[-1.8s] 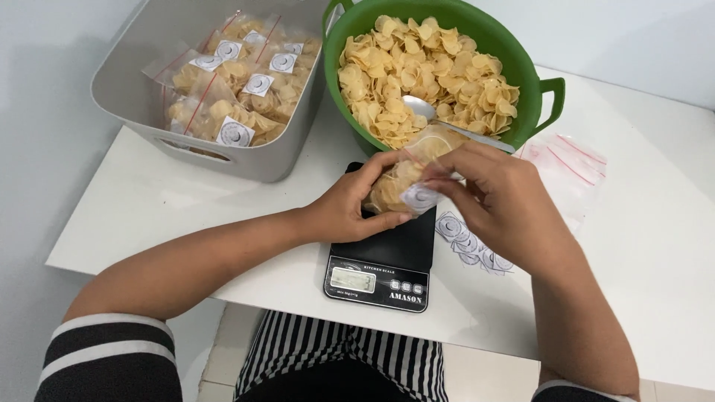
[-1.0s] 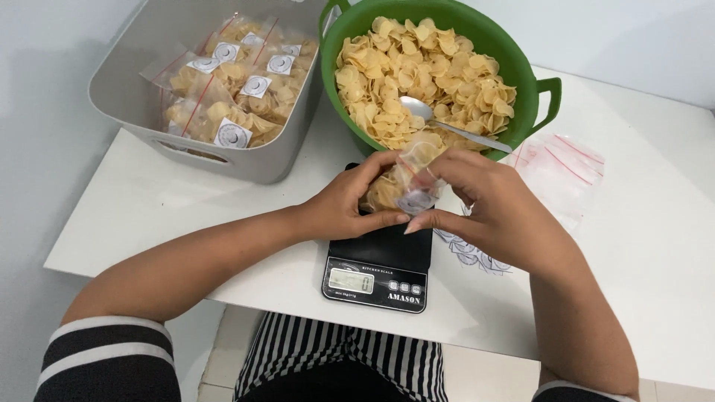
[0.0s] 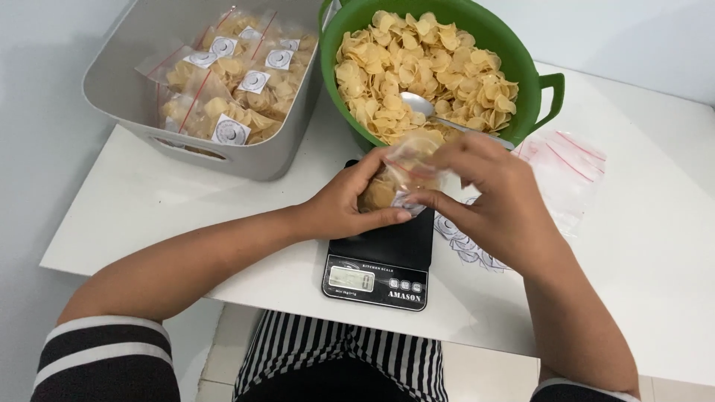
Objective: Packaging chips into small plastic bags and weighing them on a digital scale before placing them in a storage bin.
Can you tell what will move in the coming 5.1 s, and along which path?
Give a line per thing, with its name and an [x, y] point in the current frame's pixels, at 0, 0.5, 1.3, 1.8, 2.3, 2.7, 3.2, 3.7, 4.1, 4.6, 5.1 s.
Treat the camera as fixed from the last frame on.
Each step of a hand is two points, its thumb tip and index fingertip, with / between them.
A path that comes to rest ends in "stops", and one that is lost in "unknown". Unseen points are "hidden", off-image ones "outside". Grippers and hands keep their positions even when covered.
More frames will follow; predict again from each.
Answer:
labeled zip bag of chips: [402, 181] [398, 205] [392, 218] [391, 224] [393, 223] [390, 221] [395, 226] [395, 230] [395, 230] [397, 235] [394, 224]
left hand: [407, 218]/[412, 158] [402, 201]/[414, 180] [410, 190]/[415, 182] [413, 202]/[416, 187] [403, 190]/[408, 179] [397, 180]/[402, 175] [399, 179]/[401, 177] [404, 185]/[405, 183] [399, 185]/[400, 186] [405, 192]/[405, 190] [394, 173]/[396, 175]
right hand: [413, 198]/[412, 171] [411, 184]/[413, 171] [414, 194]/[411, 183] [407, 197]/[403, 179] [420, 193]/[410, 179] [429, 189]/[410, 177] [419, 191]/[413, 188] [413, 192]/[412, 190] [408, 194]/[412, 188] [408, 200]/[412, 194] [426, 186]/[414, 178]

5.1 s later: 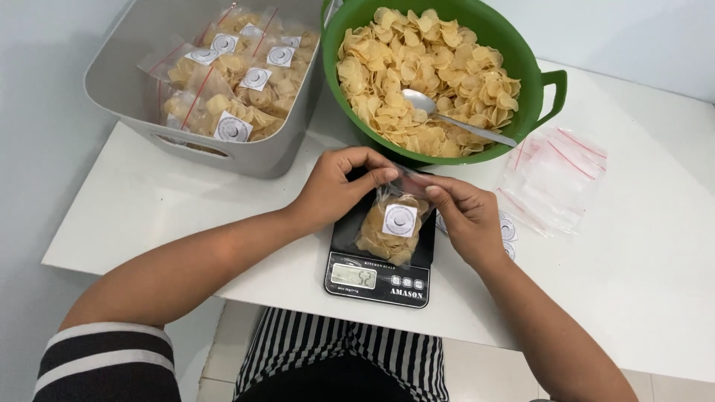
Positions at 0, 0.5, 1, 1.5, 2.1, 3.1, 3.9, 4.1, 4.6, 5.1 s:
labeled zip bag of chips: [394, 220] [394, 217] [392, 208] [293, 57] [243, 15] [253, 0] [258, 9] stops
clear unlabeled zip bag: hidden hidden hidden hidden hidden hidden hidden hidden [558, 172] [417, 203]
left hand: [395, 169]/[397, 171] [388, 165]/[388, 173] [376, 152]/[371, 161] [258, 35]/outside [228, 27]/[223, 30] outside [448, 230]/[442, 222] [464, 247]/[461, 237] [476, 223]/[494, 208] [395, 210]/[405, 184]
right hand: [427, 182]/[415, 174] [441, 182]/[420, 165] [378, 244]/[385, 188] [291, 107]/[308, 49] [265, 54]/outside [261, 30]/[262, 1] [533, 206]/[543, 181] [547, 217]/[559, 188] [549, 210]/[552, 203] [478, 200]/[487, 177]

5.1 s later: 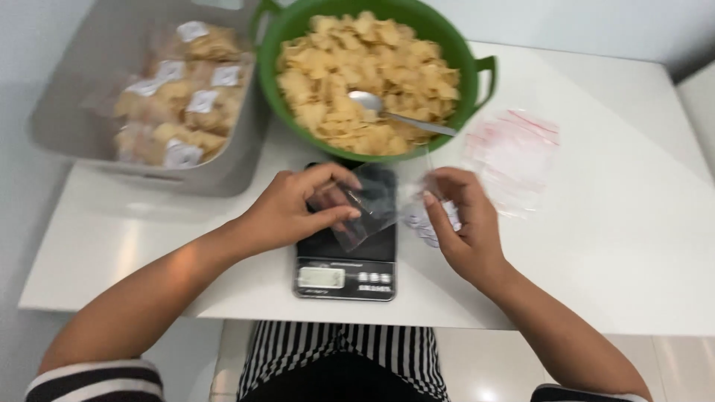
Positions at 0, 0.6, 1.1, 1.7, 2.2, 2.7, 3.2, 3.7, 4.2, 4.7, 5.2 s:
clear unlabeled zip bag: [374, 208] [366, 191] [370, 196] [367, 202] [365, 201] [359, 203] [360, 223] [358, 239] [358, 225] [345, 223] [344, 189]
left hand: [353, 217]/[360, 191] [369, 219]/[366, 166] [356, 222]/[359, 188] [358, 232]/[372, 206] [343, 227]/[362, 202] [342, 223]/[359, 198] [362, 282]/[369, 208] [357, 267]/[364, 211] [363, 249]/[363, 192] [361, 239]/[355, 197] [378, 234]/[358, 132]
right hand: [433, 197]/[438, 174] [363, 231]/[375, 211] [374, 228]/[380, 207] [372, 233]/[382, 211] [381, 226]/[381, 208] [381, 228]/[386, 208] [383, 229]/[390, 211] [376, 238]/[387, 222] [374, 229]/[374, 211] [364, 237]/[370, 219] [416, 122]/[426, 103]

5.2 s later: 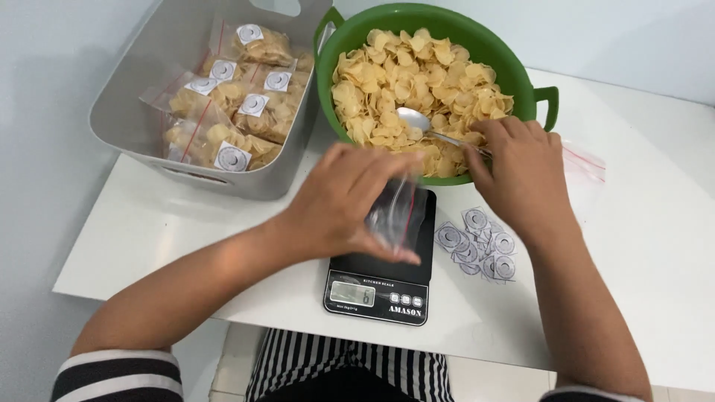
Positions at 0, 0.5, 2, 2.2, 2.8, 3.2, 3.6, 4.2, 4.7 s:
clear unlabeled zip bag: [394, 214] [391, 143] [385, 130] [392, 128] [402, 121] [392, 106] [397, 99] [394, 97] [372, 94]
metal spoon: [442, 136] [469, 119] [492, 100] [494, 107] [471, 115] [500, 89] [470, 106] [458, 110] [471, 97]
left hand: [424, 265]/[417, 160] [413, 207]/[398, 126] [424, 166]/[377, 99] [428, 172]/[378, 99] [439, 152]/[403, 90] [431, 135]/[396, 77] [442, 132]/[396, 69] [445, 125]/[391, 65] [423, 114]/[365, 58]
right hand: [465, 149]/[476, 130] [489, 113]/[497, 105] [534, 86]/[501, 92] [543, 86]/[505, 94] [501, 99]/[462, 108] [578, 75]/[530, 82] [498, 84]/[478, 106] [481, 90]/[465, 102] [511, 81]/[491, 87]

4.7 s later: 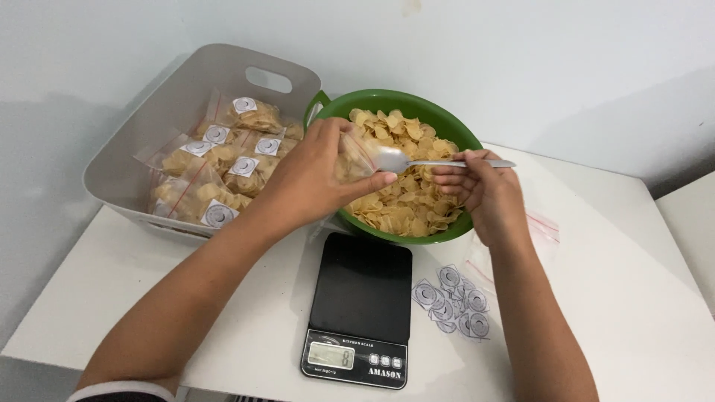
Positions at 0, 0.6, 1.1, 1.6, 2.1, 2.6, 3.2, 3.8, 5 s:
clear unlabeled zip bag: [354, 159] [367, 171] [369, 168] [375, 162] [373, 157] [379, 174] [377, 167] [371, 166] [377, 174]
metal spoon: [438, 163] [441, 171] [450, 164] [431, 179] [432, 170] [465, 156] [449, 163] [430, 178] [444, 167]
left hand: [397, 177]/[348, 129] [403, 201]/[366, 141] [404, 206]/[367, 144] [414, 199]/[373, 134] [412, 186]/[371, 131] [405, 197]/[374, 151] [403, 193]/[370, 143] [394, 192]/[366, 141] [394, 194]/[369, 139]
right hand: [470, 152]/[454, 156] [480, 160]/[465, 161] [476, 149]/[462, 158] [445, 167]/[427, 175] [457, 159]/[440, 163] [508, 145]/[484, 149] [471, 150]/[456, 161] [444, 167]/[426, 174] [476, 165]/[454, 163]

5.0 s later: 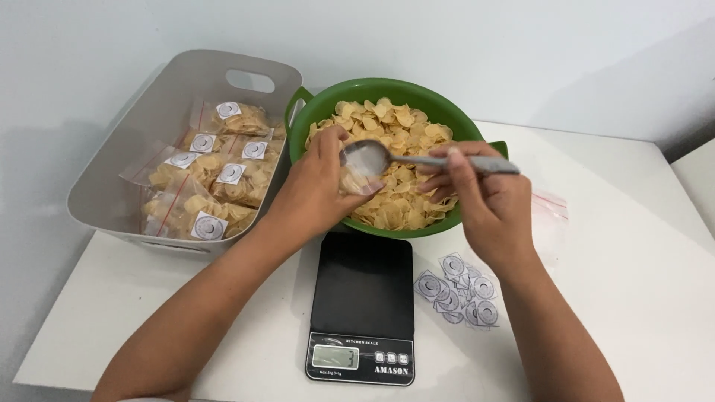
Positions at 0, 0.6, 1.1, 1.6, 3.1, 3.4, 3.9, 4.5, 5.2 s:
clear unlabeled zip bag: [359, 173] [349, 171] [351, 169] [351, 168] [346, 170] [344, 170] [345, 169] [347, 169] [340, 179]
metal spoon: [422, 161] [415, 169] [422, 167] [446, 148] [416, 171] [408, 175] [444, 144] [425, 148] [412, 175]
left hand: [378, 192]/[346, 137] [375, 187]/[343, 141] [374, 187]/[343, 138] [373, 192]/[342, 142] [372, 191]/[338, 141] [371, 184]/[336, 136] [372, 188]/[338, 135] [374, 192]/[343, 141] [374, 187]/[340, 153]
right hand: [454, 156]/[433, 155] [433, 154]/[421, 163] [442, 155]/[422, 161] [488, 135]/[460, 138] [432, 160]/[412, 165] [424, 164]/[405, 168] [484, 135]/[457, 134] [446, 142]/[432, 145] [427, 166]/[410, 167]

